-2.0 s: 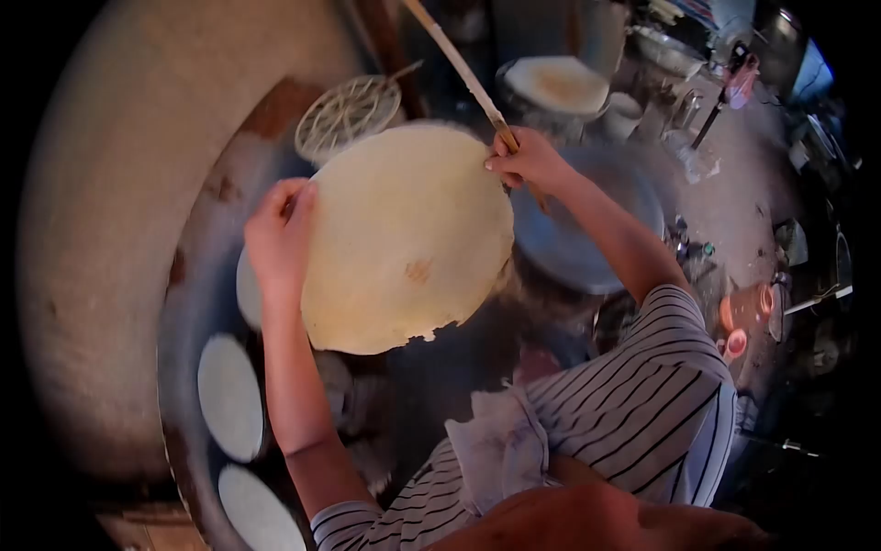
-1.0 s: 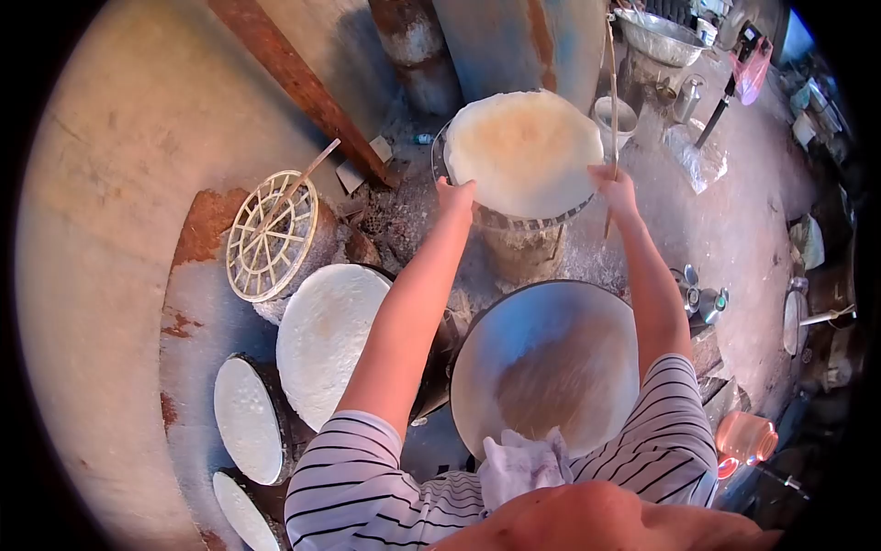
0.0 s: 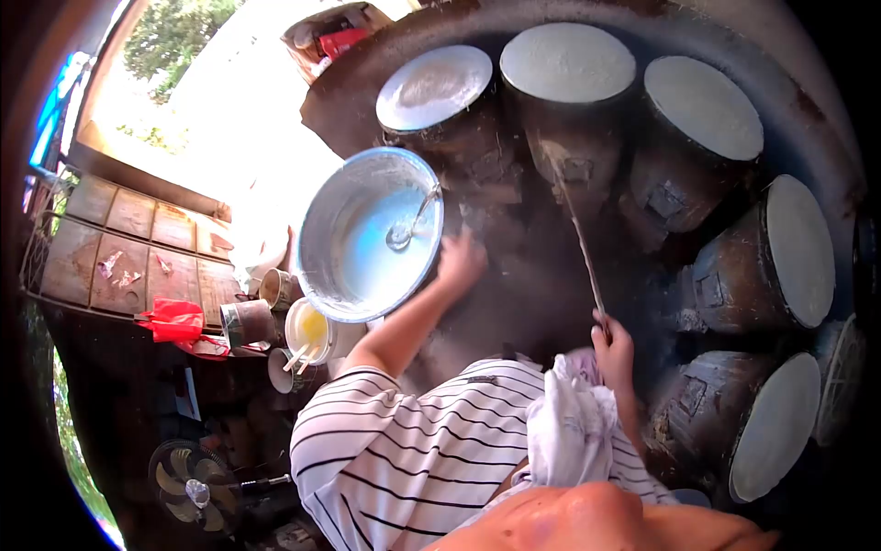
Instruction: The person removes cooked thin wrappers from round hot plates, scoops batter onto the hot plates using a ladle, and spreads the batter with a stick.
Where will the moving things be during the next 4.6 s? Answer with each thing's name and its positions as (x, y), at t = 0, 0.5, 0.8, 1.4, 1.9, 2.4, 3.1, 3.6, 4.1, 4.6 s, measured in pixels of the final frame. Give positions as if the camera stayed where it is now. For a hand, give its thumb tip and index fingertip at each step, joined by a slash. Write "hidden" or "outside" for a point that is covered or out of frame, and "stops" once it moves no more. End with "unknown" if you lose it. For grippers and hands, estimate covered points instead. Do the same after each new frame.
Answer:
long flat wooden spreading stick: (582, 248) (430, 161) (409, 185) (408, 207) (396, 236) (259, 173) (380, 119) (484, 85) (464, 73) (468, 72)
metal ladle: (414, 220) (398, 229) (364, 215) (374, 204) (360, 215) (189, 193) (305, 133) (425, 50) (435, 50) (418, 58)
left hand: (481, 251)/(466, 229) (412, 234)/(413, 233) (375, 238)/(369, 224) (384, 219)/(386, 212) (380, 220)/(372, 235) (196, 189)/(196, 212) (330, 132)/(320, 149) (422, 60)/(414, 70) (438, 59)/(440, 55) (425, 71)/(423, 62)
right hand: (597, 329)/(600, 311) (476, 189)/(468, 171) (429, 193)/(431, 194) (423, 225)/(428, 223) (405, 266)/(408, 257) (277, 211)/(273, 201) (395, 161)/(403, 147) (485, 120)/(496, 110) (480, 102)/(474, 91) (477, 103)/(474, 93)

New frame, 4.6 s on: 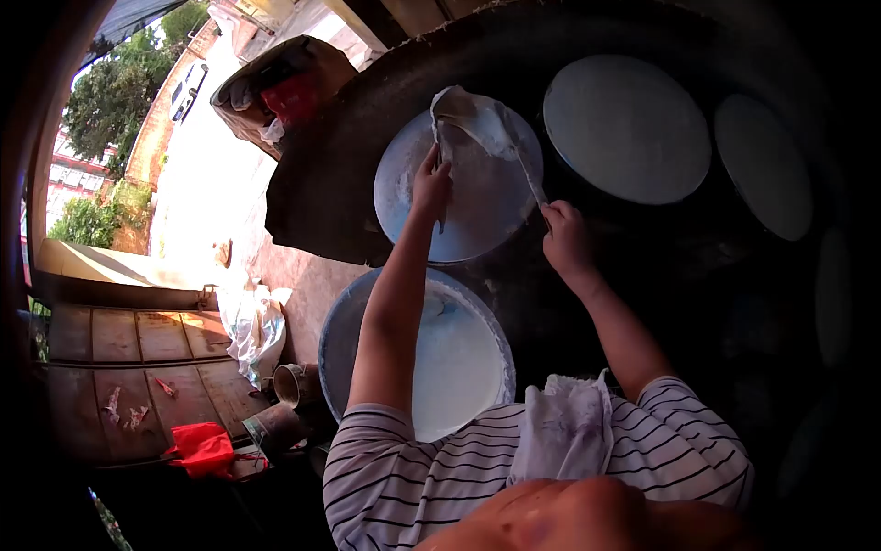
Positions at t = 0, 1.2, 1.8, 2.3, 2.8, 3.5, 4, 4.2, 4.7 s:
long flat wooden spreading stick: (527, 171) (453, 161) (465, 148) (438, 150) (438, 176) (522, 195) (458, 298) (481, 262) (530, 224)
metal ladle: (439, 149) (394, 219) (385, 221) (374, 243) (377, 250) (402, 262) (326, 377) (329, 384) (363, 348)
left hand: (448, 162)/(437, 142) (391, 240)/(400, 262) (398, 257)/(417, 263) (404, 269)/(384, 256) (398, 275)/(385, 257) (425, 313)/(410, 282) (351, 412)/(332, 377) (361, 414)/(334, 380) (394, 383)/(367, 351)
right hand: (551, 225)/(544, 208) (495, 185)/(480, 179) (519, 145)/(505, 146) (492, 137)/(478, 138) (497, 147)/(478, 152) (598, 196)/(586, 193) (471, 335)/(469, 317) (487, 304)/(490, 284) (554, 252)/(548, 237)

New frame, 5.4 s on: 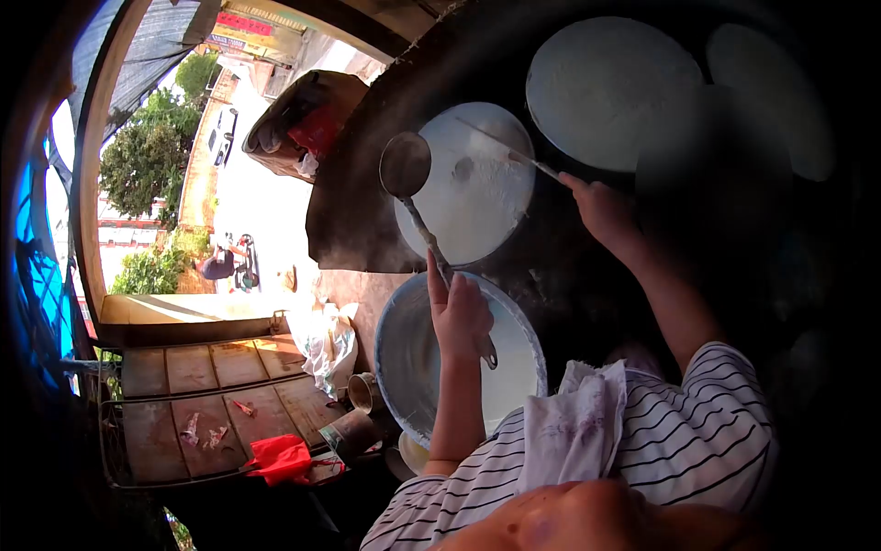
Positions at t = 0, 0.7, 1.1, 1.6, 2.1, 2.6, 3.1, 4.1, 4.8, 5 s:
long flat wooden spreading stick: (527, 160) (505, 174) (482, 209) (506, 218) outside outside hidden hidden hidden hidden
metal ladle: (425, 234) (422, 196) (460, 226) (367, 314) hidden hidden hidden hidden hidden (750, 547)
left hand: (458, 275)/(435, 249) (422, 189)/(421, 207) (469, 219)/(477, 236) (360, 310)/(368, 344) unknown
right hand: (573, 193)/(561, 175) (543, 183)/(533, 175) (524, 241)/(519, 226) (541, 252)/(539, 236) outside outside outside unknown

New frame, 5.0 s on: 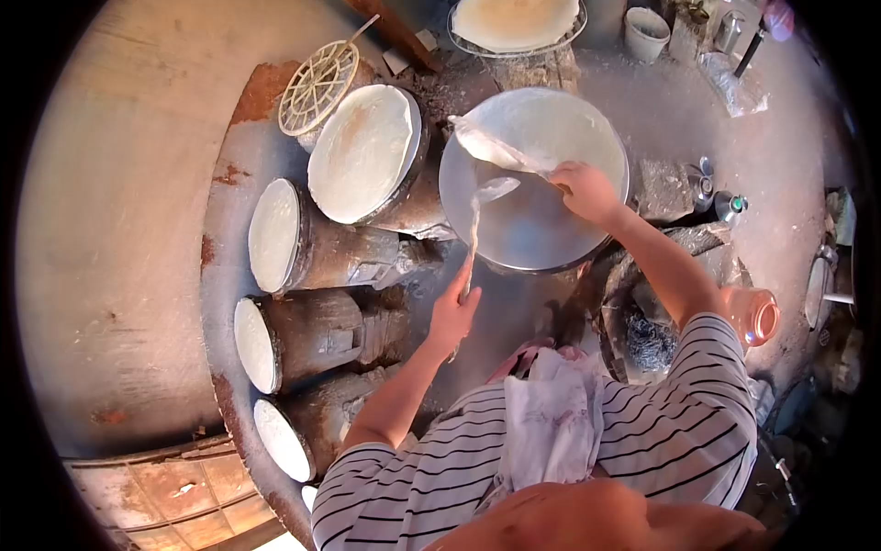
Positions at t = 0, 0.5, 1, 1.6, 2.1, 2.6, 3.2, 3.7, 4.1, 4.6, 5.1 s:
long flat wooden spreading stick: (516, 158) (534, 191) (530, 182) (533, 224) (449, 273) (478, 289) (530, 306) (613, 240) (616, 231) (614, 195) (548, 260)
metal ladle: (474, 245) (482, 268) (477, 292) (378, 274) (285, 301) (302, 299) (400, 271) (463, 224) (525, 201) (492, 214) (487, 257)
left hand: (477, 296)/(466, 264) (481, 323)/(478, 288) (478, 342)/(470, 308) (397, 316)/(376, 279) (309, 343)/(291, 305) (324, 344)/(309, 306) (415, 327)/(402, 281) (481, 285)/(459, 233) (526, 270)/(517, 218) (487, 226)/(493, 212) (498, 254)/(488, 271)
right hand: (568, 191)/(556, 183) (590, 217)/(569, 202) (592, 201)/(572, 189) (565, 330)/(568, 305) (437, 310)/(448, 299) (474, 345)/(482, 331) (563, 334)/(562, 321) (632, 294)/(628, 281) (619, 280)/(623, 260) (630, 268)/(633, 249) (551, 317)/(554, 302)

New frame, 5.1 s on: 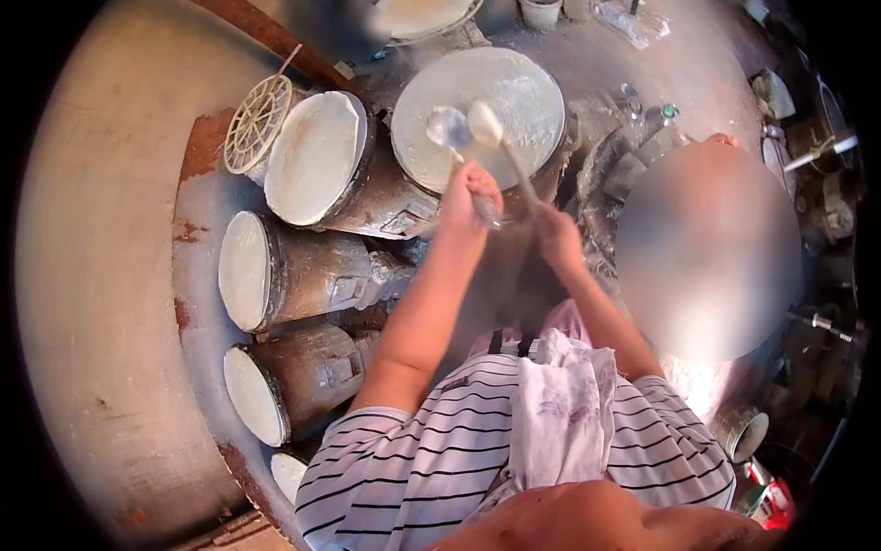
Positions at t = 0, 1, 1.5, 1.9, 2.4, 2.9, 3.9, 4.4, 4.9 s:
long flat wooden spreading stick: (516, 168) (402, 456) (311, 454) (272, 309) (306, 89) (273, 97) outside (309, 92) (250, 283)
metal ladle: (461, 161) outside hidden hidden hidden hidden hidden hidden hidden
thin round wrapper with a browned patch: (314, 158) (314, 158) (314, 158) (314, 158) (314, 158) (279, 154) outside (407, 4) hidden
left hand: (470, 156)/(467, 174) outside (456, 530)/(453, 521) (338, 515)/(336, 513) (268, 225)/(263, 216) (239, 139)/(242, 136) outside (372, 40)/(373, 37) (292, 362)/(286, 357)
right hand: (540, 220)/(537, 206) (434, 421)/(421, 418) (325, 427)/(316, 425) (293, 314)/(292, 304) (345, 106)/(348, 97) (297, 120)/(298, 107) outside (497, 4)/(495, 7) (282, 249)/(270, 244)

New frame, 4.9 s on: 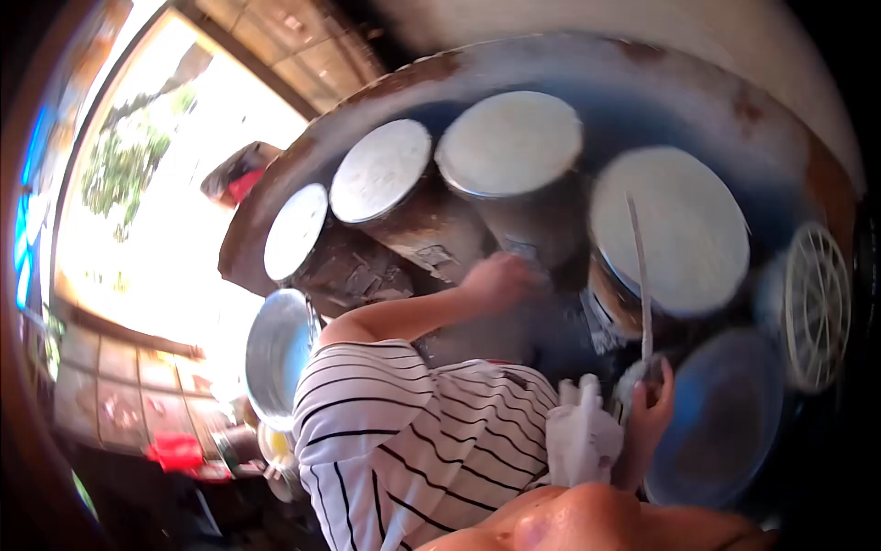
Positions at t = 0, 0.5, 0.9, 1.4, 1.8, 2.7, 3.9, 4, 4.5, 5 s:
long flat wooden spreading stick: (643, 282) (447, 177) (434, 150) (416, 96) (402, 94) hidden (670, 132) (633, 138) (598, 113) (530, 62)
thin round pale wrapper: (380, 171) (380, 171) (374, 157) (349, 122) (398, 179) hidden (809, 283) stops
left hand: (514, 287)/(526, 276) (365, 208)/(368, 195) (349, 179)/(347, 177) (324, 121)/(322, 119) (362, 169)/(354, 147) (854, 228)/(858, 228) (447, 55)/(467, 73) (397, 53)/(393, 64) (353, 89)/(379, 72) (453, 110)/(452, 100)
right hand: (641, 387)/(664, 361) (488, 201)/(486, 187) (453, 183)/(459, 175) (412, 113)/(415, 126) (410, 144)/(419, 142) unknown

